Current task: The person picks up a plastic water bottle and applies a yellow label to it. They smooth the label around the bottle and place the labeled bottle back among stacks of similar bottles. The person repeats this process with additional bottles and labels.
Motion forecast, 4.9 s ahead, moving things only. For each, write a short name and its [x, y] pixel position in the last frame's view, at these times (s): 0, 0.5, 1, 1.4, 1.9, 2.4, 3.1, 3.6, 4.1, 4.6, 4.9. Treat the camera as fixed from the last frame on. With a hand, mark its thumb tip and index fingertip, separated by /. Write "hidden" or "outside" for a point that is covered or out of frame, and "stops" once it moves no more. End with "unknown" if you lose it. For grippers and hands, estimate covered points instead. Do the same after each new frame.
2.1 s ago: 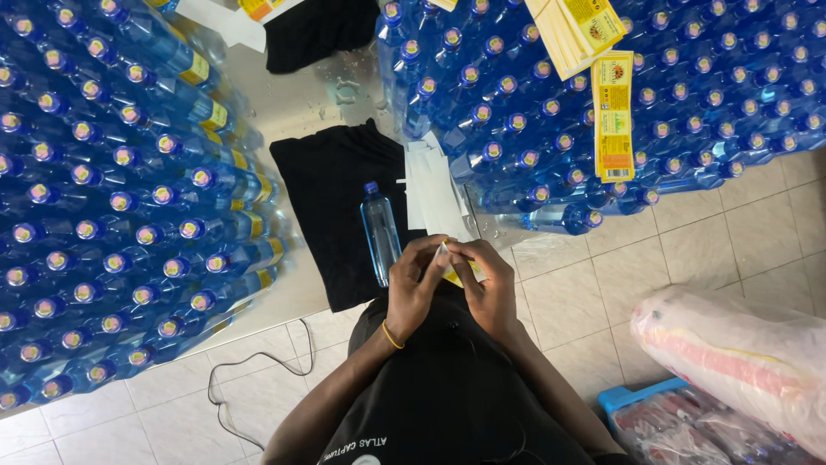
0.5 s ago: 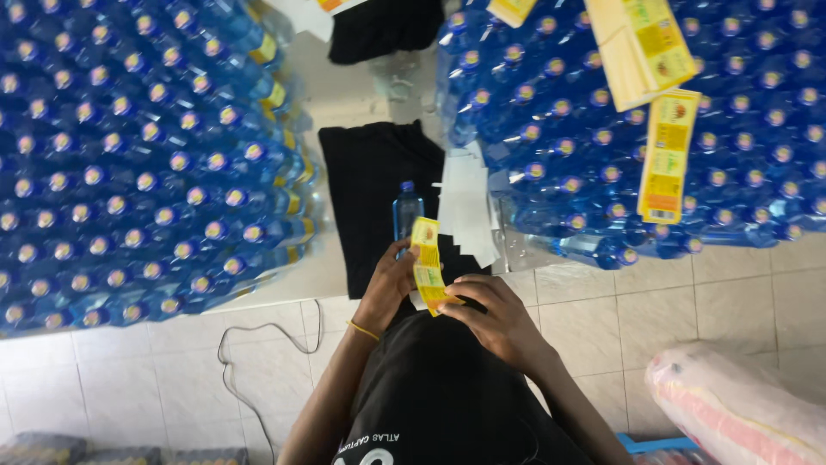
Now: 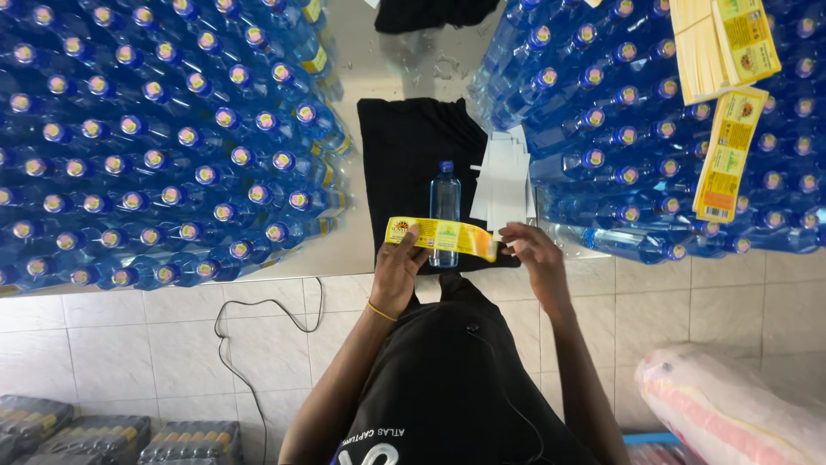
blue plastic water bottle: [445, 213] [445, 213] [445, 213] [445, 213] [445, 213] [451, 208] [425, 223] [414, 237] [420, 257] [435, 255] [458, 258]
yellow bottle label: [441, 235] [451, 244] [450, 243] [450, 243] [449, 243] [454, 243] [455, 254] [463, 251] [467, 276] [482, 276] [481, 292]
left hand: [416, 230]/[417, 226] [430, 241]/[421, 240] [431, 241]/[422, 243] [430, 242]/[421, 243] [430, 241]/[421, 240] [436, 240]/[426, 238] [440, 269]/[432, 223] [457, 273]/[437, 218] [456, 298]/[443, 242] [461, 293]/[443, 240] [457, 296]/[446, 257]
right hand: [515, 243]/[507, 226] [466, 246]/[470, 250] [463, 248]/[467, 248] [461, 249]/[466, 246] [461, 248]/[466, 247] [434, 262]/[477, 243] [455, 280]/[481, 235] [434, 281]/[493, 228] [443, 303]/[484, 239] [443, 286]/[481, 245] [457, 299]/[473, 258]

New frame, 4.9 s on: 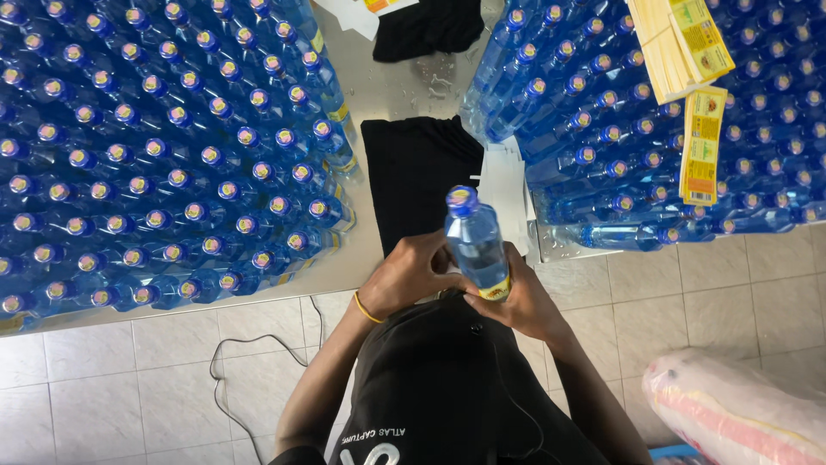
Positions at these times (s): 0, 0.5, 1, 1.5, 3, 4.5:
blue plastic water bottle: [478, 245] [507, 230] [481, 220] [464, 204] hidden hidden
yellow bottle label: [494, 288] [502, 282] [476, 276] [450, 255] hidden hidden
left hand: [474, 291]/[458, 258] [468, 274]/[475, 230] [465, 254]/[460, 206] [449, 258]/[430, 213] [442, 174]/[424, 147] [561, 230]/[530, 195]
right hand: [471, 299]/[483, 258] [485, 308]/[478, 253] [503, 240]/[461, 237] [472, 228]/[445, 215] [425, 217]/[436, 188] [675, 203]/[680, 190]

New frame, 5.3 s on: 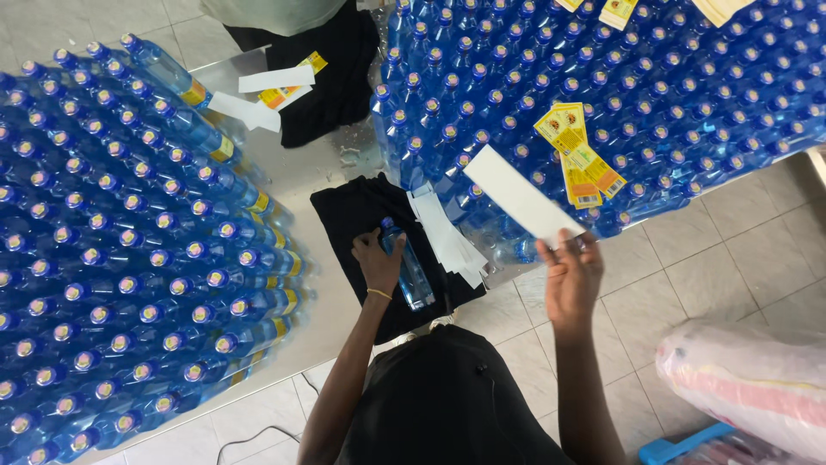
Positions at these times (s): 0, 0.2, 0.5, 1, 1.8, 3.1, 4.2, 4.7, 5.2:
yellow bottle label: [524, 198] [471, 229] [420, 255] [424, 265] [433, 270] [427, 293] [438, 305] [465, 277] [540, 282]
white label backing strip: hidden hidden hidden hidden hidden hidden hidden [415, 265] [437, 237]
left hand: [404, 236]/[379, 231] [387, 234]/[394, 220] [373, 251]/[368, 241] [416, 274]/[411, 268] [425, 269]/[427, 266] [415, 280]/[413, 271] [431, 289]/[435, 277] [392, 250]/[400, 247] [427, 217]/[406, 201]
right hand: [564, 232]/[575, 229] [507, 256]/[517, 250] [459, 276]/[467, 262] [414, 280]/[417, 253] [425, 272]/[414, 258] [453, 268]/[446, 256] [437, 294]/[436, 287] [493, 277]/[490, 272] [553, 289]/[548, 283]

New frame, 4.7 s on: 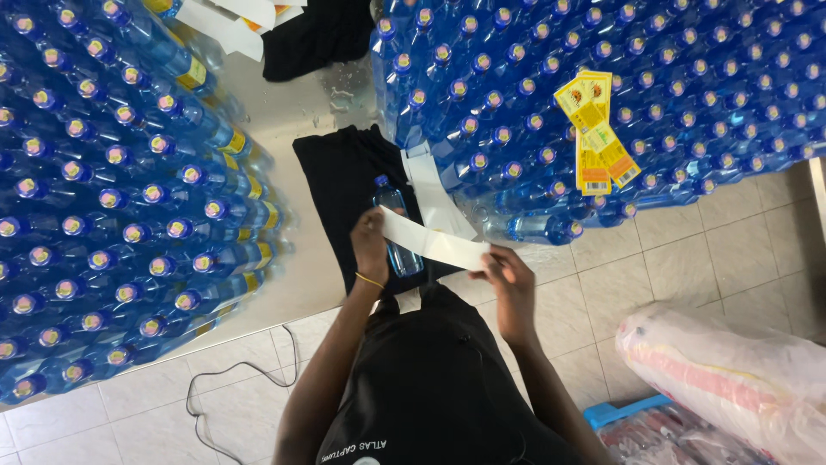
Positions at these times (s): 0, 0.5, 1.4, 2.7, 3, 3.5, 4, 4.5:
yellow bottle label: [454, 251] [532, 267] [386, 252] [403, 255] stops
white label backing strip: [403, 230] [430, 202] stops
left hand: [381, 212]/[389, 209] [422, 180]/[401, 161] [376, 262]/[370, 257] [397, 262]/[381, 267] [397, 262]/[381, 268] [398, 263]/[383, 268] [399, 261]/[384, 266] [402, 259]/[377, 259]
right hand: [485, 257]/[481, 250] [545, 277]/[541, 270] [426, 270]/[418, 269] [421, 252]/[426, 248] [421, 252]/[426, 247] [421, 251]/[427, 247] [400, 275]/[433, 249] [405, 269]/[436, 246]

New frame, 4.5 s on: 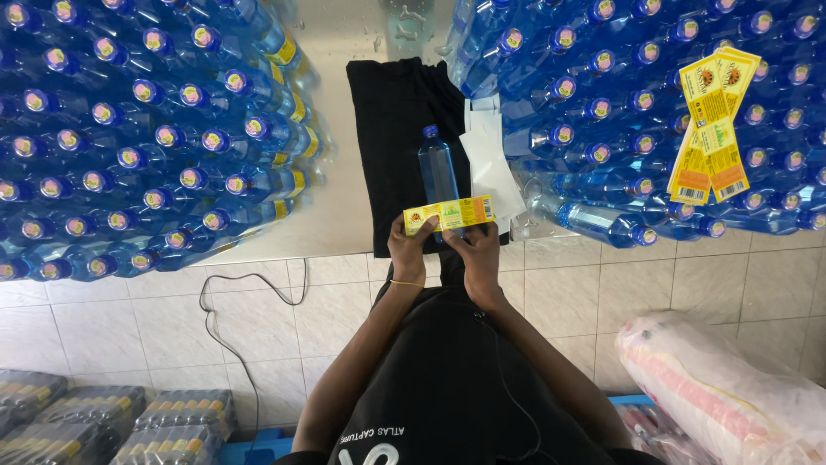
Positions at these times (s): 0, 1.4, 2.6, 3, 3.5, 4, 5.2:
blue plastic water bottle: [439, 181] [388, 224] [444, 208] [430, 199] [381, 195] [346, 217] hidden
yellow bottle label: [448, 214] [442, 226] [454, 244] [441, 243] [404, 235] [359, 246] hidden
left hand: [439, 218]/[412, 211] [438, 247]/[406, 204] [426, 246]/[433, 208] [411, 234]/[425, 192] [370, 236]/[368, 191] [352, 250]/[340, 219] [276, 246]/[255, 263]
right hand: [441, 230]/[477, 212] [426, 257]/[459, 205] [453, 262]/[446, 214] [446, 259]/[445, 193] [415, 230]/[407, 197] [363, 263]/[358, 215] [595, 213]/[598, 201]

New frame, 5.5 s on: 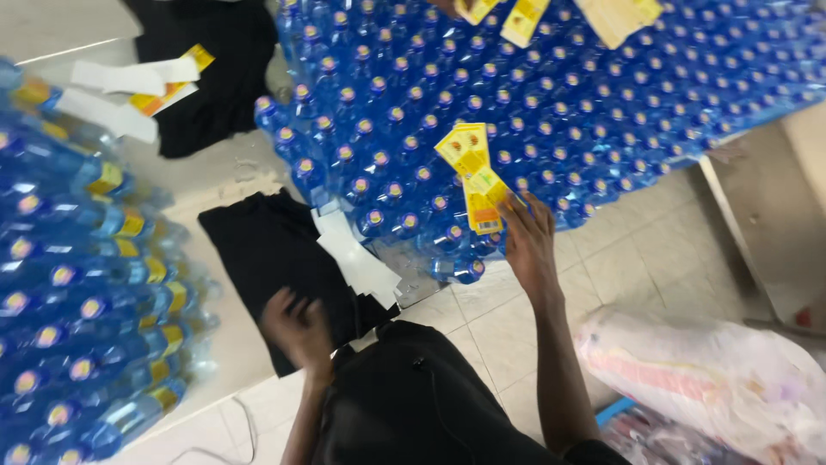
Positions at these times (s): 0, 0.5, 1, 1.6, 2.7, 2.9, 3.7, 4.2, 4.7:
blue plastic water bottle: hidden [352, 249] [295, 304] [303, 298] stops
yellow bottle label: [480, 174] [497, 179] [353, 284] [320, 291] [261, 335] [266, 342] [285, 357] [269, 341] [268, 325]
left hand: [316, 300]/[280, 297] [369, 248]/[340, 224] [280, 277]/[262, 271] [263, 293]/[271, 278] [266, 336]/[271, 328] [272, 334]/[278, 328] [266, 325]/[273, 318] [278, 330]/[275, 318] [285, 331]/[280, 316]
right hand: [512, 226]/[498, 206] [539, 215]/[537, 208] [408, 291]/[405, 276] [366, 299]/[365, 285] [271, 344]/[262, 322] [272, 351]/[268, 327] [289, 327]/[290, 314] [298, 319]/[295, 313] [288, 319]/[286, 318]

